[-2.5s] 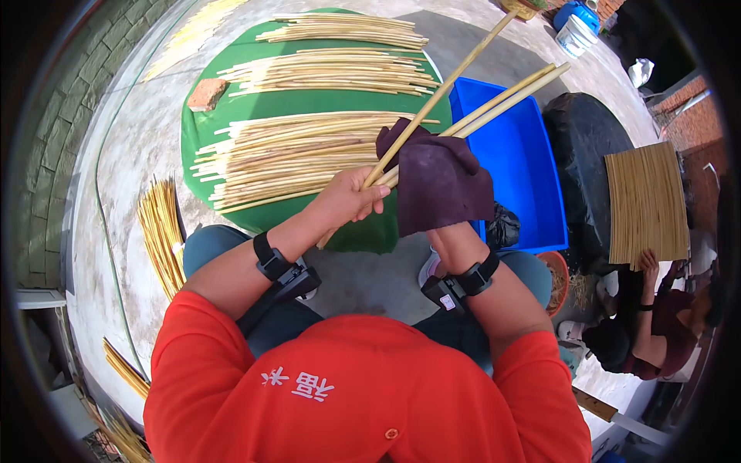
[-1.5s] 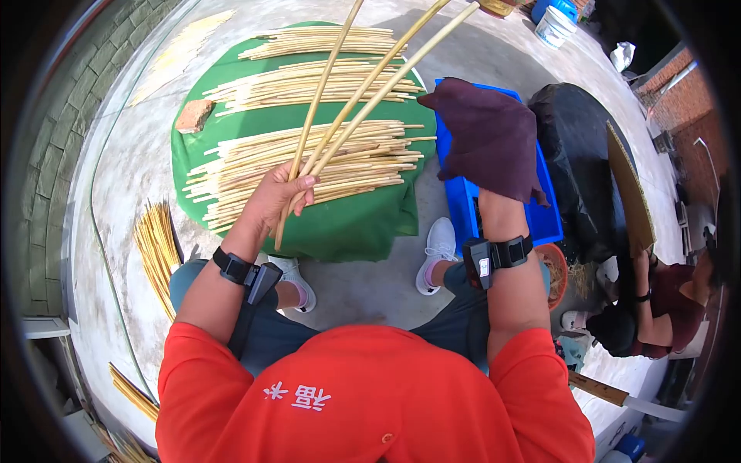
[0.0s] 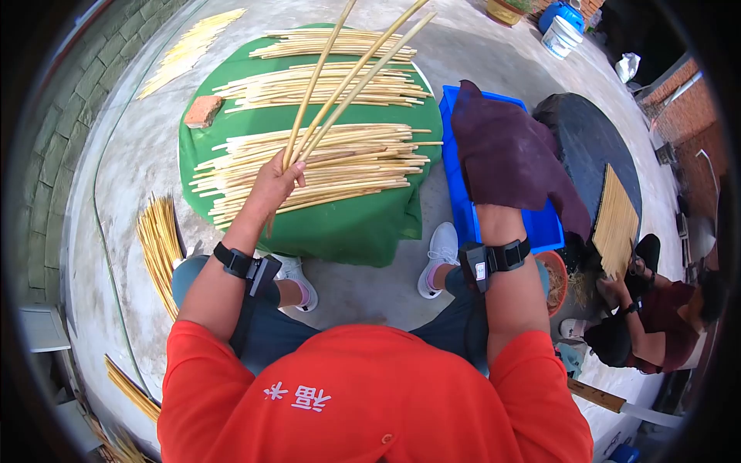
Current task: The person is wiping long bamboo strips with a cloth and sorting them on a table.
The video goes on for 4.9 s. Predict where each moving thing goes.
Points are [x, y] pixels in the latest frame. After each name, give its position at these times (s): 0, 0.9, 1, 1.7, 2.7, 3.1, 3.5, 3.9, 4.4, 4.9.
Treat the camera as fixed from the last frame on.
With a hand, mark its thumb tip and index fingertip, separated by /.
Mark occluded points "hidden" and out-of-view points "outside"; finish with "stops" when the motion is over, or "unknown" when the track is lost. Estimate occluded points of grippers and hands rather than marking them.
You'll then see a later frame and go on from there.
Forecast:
dark purple cloth: [509, 156] [409, 182] [411, 183] [486, 162] [409, 189] [423, 179] [534, 155] [469, 148] [390, 200] [499, 156]
small bunch of bamboo strips: [322, 113] [393, 147] [391, 148] [406, 170] [390, 146] [398, 150] [353, 139] [352, 131] [393, 160] [381, 178]
left hand: [303, 159]/[304, 156] [370, 200]/[375, 196] [368, 202]/[372, 192] [356, 216]/[359, 211] [370, 209]/[368, 200] [367, 204]/[362, 202] [319, 199]/[321, 197] [340, 190]/[335, 192] [366, 216]/[371, 209] [322, 217]/[327, 214]
right hand: [482, 118]/[491, 120] [390, 174]/[394, 174] [391, 173]/[395, 171] [463, 144]/[465, 137] [384, 185]/[395, 186] [406, 188]/[412, 187] [515, 145]/[516, 134] [460, 143]/[460, 147] [362, 204]/[365, 199] [473, 137]/[481, 124]

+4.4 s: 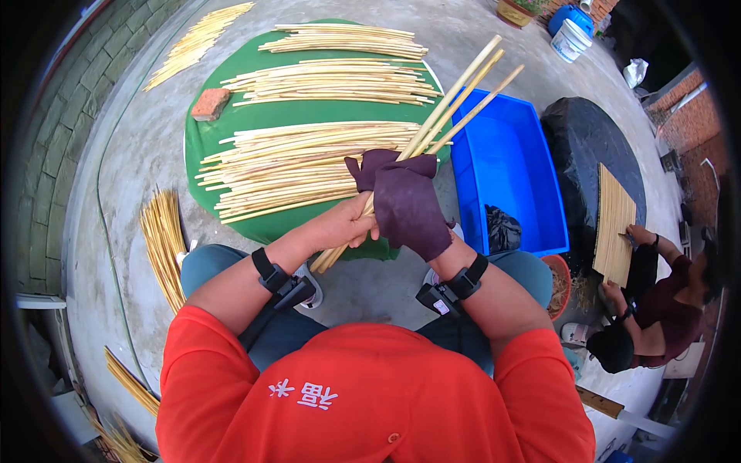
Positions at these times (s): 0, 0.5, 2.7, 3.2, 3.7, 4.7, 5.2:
dark purple cloth: [404, 200] [515, 161] [412, 197] [461, 180] [468, 176] [533, 169] [449, 190]
small bunch of bamboo strips: [408, 160] [394, 177] [400, 149] [410, 179] [403, 158] [392, 189] [324, 124]
left hand: [379, 216]/[384, 208] [334, 215]/[338, 212] [379, 193]/[377, 204] [384, 215]/[374, 222] [377, 197]/[362, 190] [334, 214]/[329, 219] [280, 143]/[275, 134]
right hand: [375, 203]/[379, 199] [489, 140]/[497, 128] [387, 192]/[385, 183] [433, 164]/[439, 150] [429, 164]/[431, 156] [509, 140]/[512, 129] [433, 159]/[427, 151]

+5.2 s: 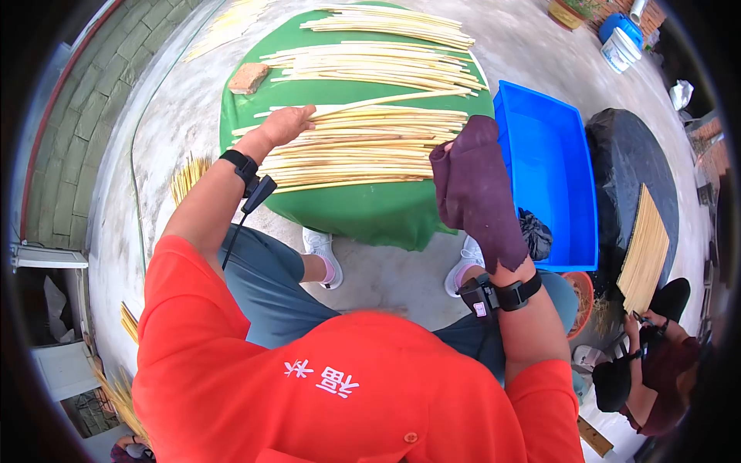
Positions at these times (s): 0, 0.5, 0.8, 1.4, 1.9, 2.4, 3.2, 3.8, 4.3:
dark purple cloth: [477, 189] [428, 218] [422, 223] [425, 223] [471, 184] [463, 162] [466, 182] [433, 211] [453, 198]
small bunch of bamboo strips: hidden hidden hidden hidden hidden [374, 76] [391, 6] [306, 45] [350, 47]
left hand: [312, 121]/[308, 112] [308, 132]/[310, 120] [301, 132]/[308, 125] [293, 127]/[301, 123] [308, 90]/[313, 80] [348, 82]/[357, 72] [354, 28]/[350, 27] [341, 49]/[346, 50] [375, 112]/[381, 110]
right hand: [464, 153]/[458, 144] [412, 220]/[409, 213] [391, 225]/[395, 207] [408, 234]/[404, 213] [430, 194]/[443, 171] [425, 168]/[443, 150] [425, 171]/[435, 155] [421, 192]/[435, 183] [435, 149]/[442, 144]

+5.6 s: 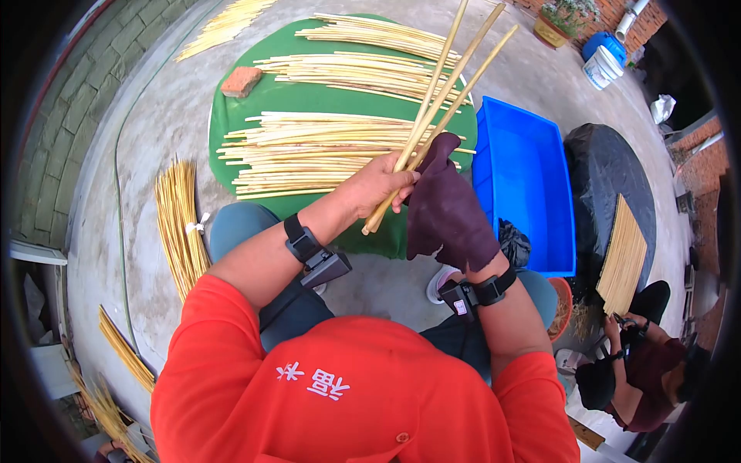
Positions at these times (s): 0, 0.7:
right hand: [405, 192]/[412, 170] [409, 203]/[409, 192]

